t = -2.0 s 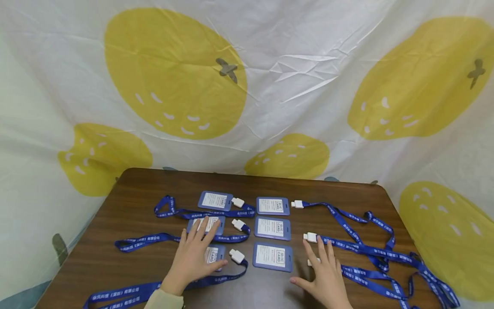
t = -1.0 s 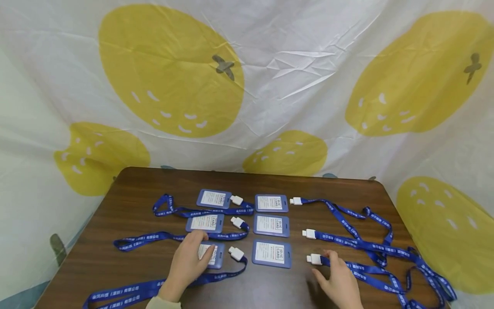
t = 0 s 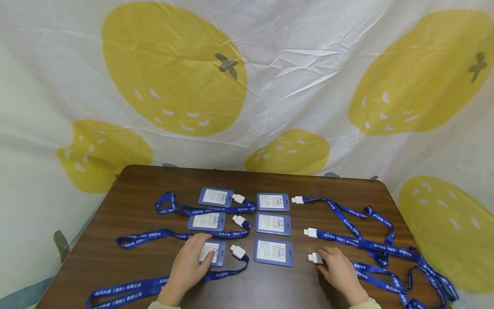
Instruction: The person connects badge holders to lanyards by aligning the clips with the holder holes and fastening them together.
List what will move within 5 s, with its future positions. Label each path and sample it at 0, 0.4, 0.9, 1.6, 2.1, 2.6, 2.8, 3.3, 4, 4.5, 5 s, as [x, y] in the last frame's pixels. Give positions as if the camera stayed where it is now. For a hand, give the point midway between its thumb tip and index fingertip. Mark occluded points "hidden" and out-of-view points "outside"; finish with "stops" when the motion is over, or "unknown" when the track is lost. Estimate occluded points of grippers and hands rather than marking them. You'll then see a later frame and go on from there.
left hand: [212, 238] [214, 236] [230, 236] [252, 236] [259, 241] [259, 245] stops

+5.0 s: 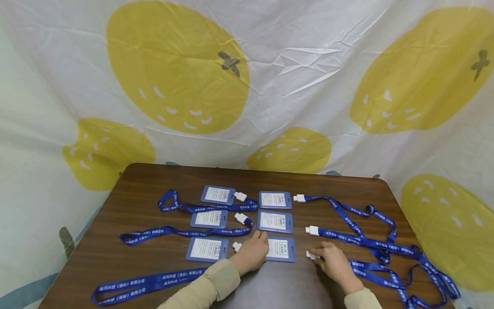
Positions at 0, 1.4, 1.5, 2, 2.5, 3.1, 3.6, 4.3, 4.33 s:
right hand: [302, 247] [299, 247] [299, 247] [298, 247] [297, 247] [296, 246] stops

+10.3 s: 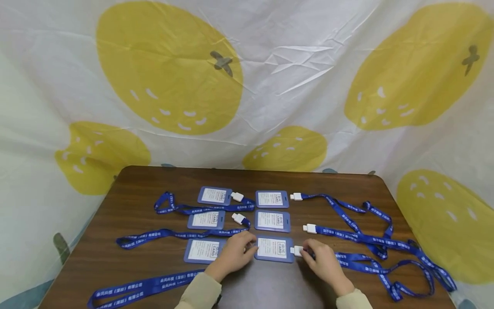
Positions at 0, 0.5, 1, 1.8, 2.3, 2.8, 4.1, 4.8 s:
left hand: [253, 238] [247, 239] [248, 240] [247, 240] [251, 230] [255, 211] [261, 217] [262, 220]
right hand: [295, 243] [300, 233] [303, 226] [301, 223] stops

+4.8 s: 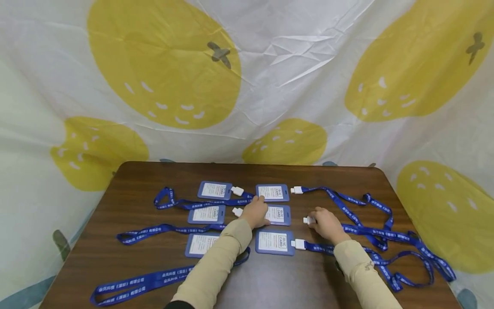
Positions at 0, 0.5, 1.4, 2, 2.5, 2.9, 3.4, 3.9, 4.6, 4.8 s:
blue lanyard with white clip: [384, 234] [381, 234] [379, 232] [377, 231] [376, 231] [376, 231] [375, 231] [373, 230] stops
right hand: [301, 217] [298, 215] [294, 213] [292, 212] [291, 212] stops

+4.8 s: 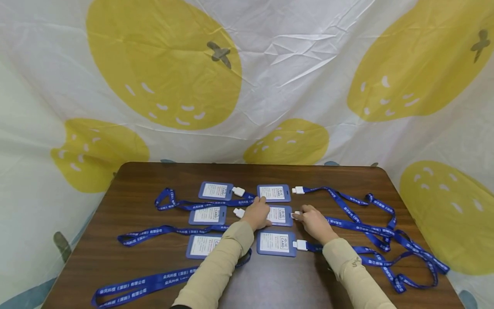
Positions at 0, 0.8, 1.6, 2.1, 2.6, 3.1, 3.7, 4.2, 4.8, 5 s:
left hand: [264, 215] [264, 216] [264, 216] [264, 215] [264, 209] [258, 204] [256, 202] [258, 201] [263, 194] [261, 191]
right hand: [288, 213] [287, 212] [288, 211] [291, 213] [294, 214] [295, 204] [296, 191] [289, 192] stops

